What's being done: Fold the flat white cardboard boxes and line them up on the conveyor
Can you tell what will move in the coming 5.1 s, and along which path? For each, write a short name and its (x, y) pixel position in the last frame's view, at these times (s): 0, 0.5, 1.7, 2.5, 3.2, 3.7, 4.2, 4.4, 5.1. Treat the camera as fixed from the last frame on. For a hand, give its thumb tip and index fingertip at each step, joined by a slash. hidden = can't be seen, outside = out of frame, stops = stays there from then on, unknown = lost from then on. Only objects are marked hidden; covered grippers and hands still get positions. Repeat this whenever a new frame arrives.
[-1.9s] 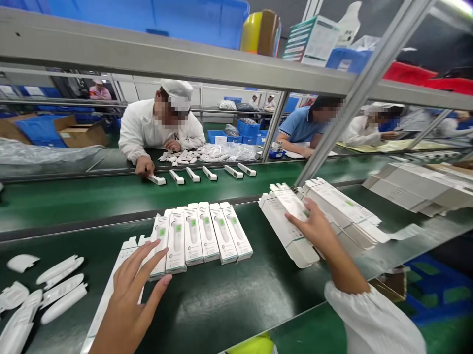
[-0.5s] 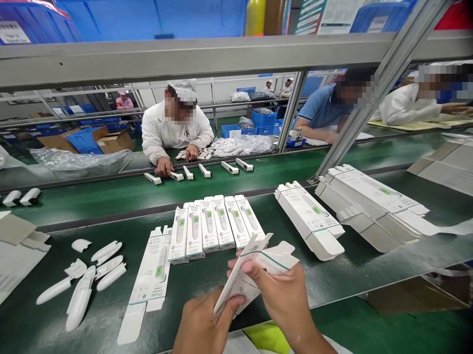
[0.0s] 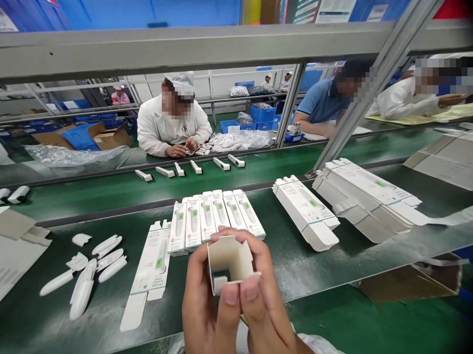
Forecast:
white cardboard thermometer box: (231, 267) (223, 288) (189, 277) (193, 271) (199, 267) (270, 211) (258, 212) stops
white cardboard thermometer box: (151, 268) (151, 268) (151, 268) (151, 268) (151, 268) (152, 260) (136, 251) (215, 244) (232, 275)
left hand: (226, 292)/(222, 250) (227, 312)/(226, 272) (196, 296)/(207, 270) (199, 292)/(209, 271) (198, 289)/(207, 262) (160, 282)/(144, 267) (102, 302)/(99, 282) (168, 301)/(184, 277) (223, 332)/(211, 275)
right hand: (234, 280)/(221, 239) (242, 279)/(215, 246) (208, 285)/(204, 246) (210, 268)/(199, 246) (209, 299)/(203, 242) (280, 222)/(292, 225) (263, 226)/(270, 217) (239, 240)/(237, 209) (215, 311)/(216, 251)

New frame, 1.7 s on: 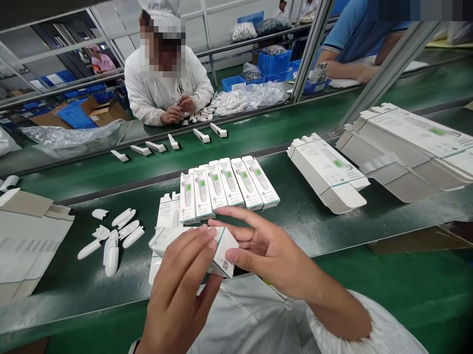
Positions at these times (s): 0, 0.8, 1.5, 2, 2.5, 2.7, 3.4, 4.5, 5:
white cardboard thermometer box: (201, 248) (204, 242) (210, 238) (285, 176) (274, 178) stops
white cardboard thermometer box: (167, 218) (167, 218) (167, 218) (167, 228) (148, 221) (226, 213) (247, 243) (257, 276) (223, 259)
left hand: (211, 263)/(219, 241) (213, 258)/(222, 241) (212, 256)/(218, 233) (178, 247)/(161, 235) (124, 266)/(119, 250) (184, 266)/(197, 245) (240, 288)/(224, 240) unknown
right hand: (222, 256)/(214, 216) (223, 239)/(208, 216) (224, 269)/(212, 212) (298, 187)/(311, 189) (280, 192)/(286, 182) (256, 209)/(250, 175) (232, 281)/(228, 220) (256, 252)/(258, 229) (241, 287)/(195, 221)

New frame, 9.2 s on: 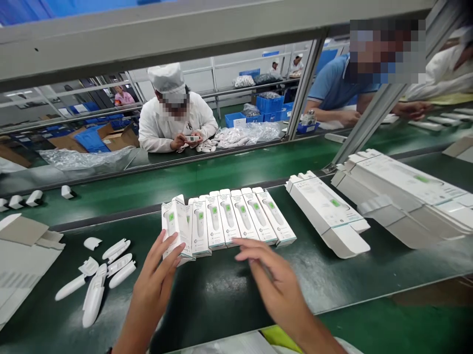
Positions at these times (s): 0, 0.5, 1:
white cardboard thermometer box: (327, 208) (322, 203) (295, 230)
right hand: (254, 258)/(236, 260) (315, 207)/(337, 191) (275, 254)/(289, 220)

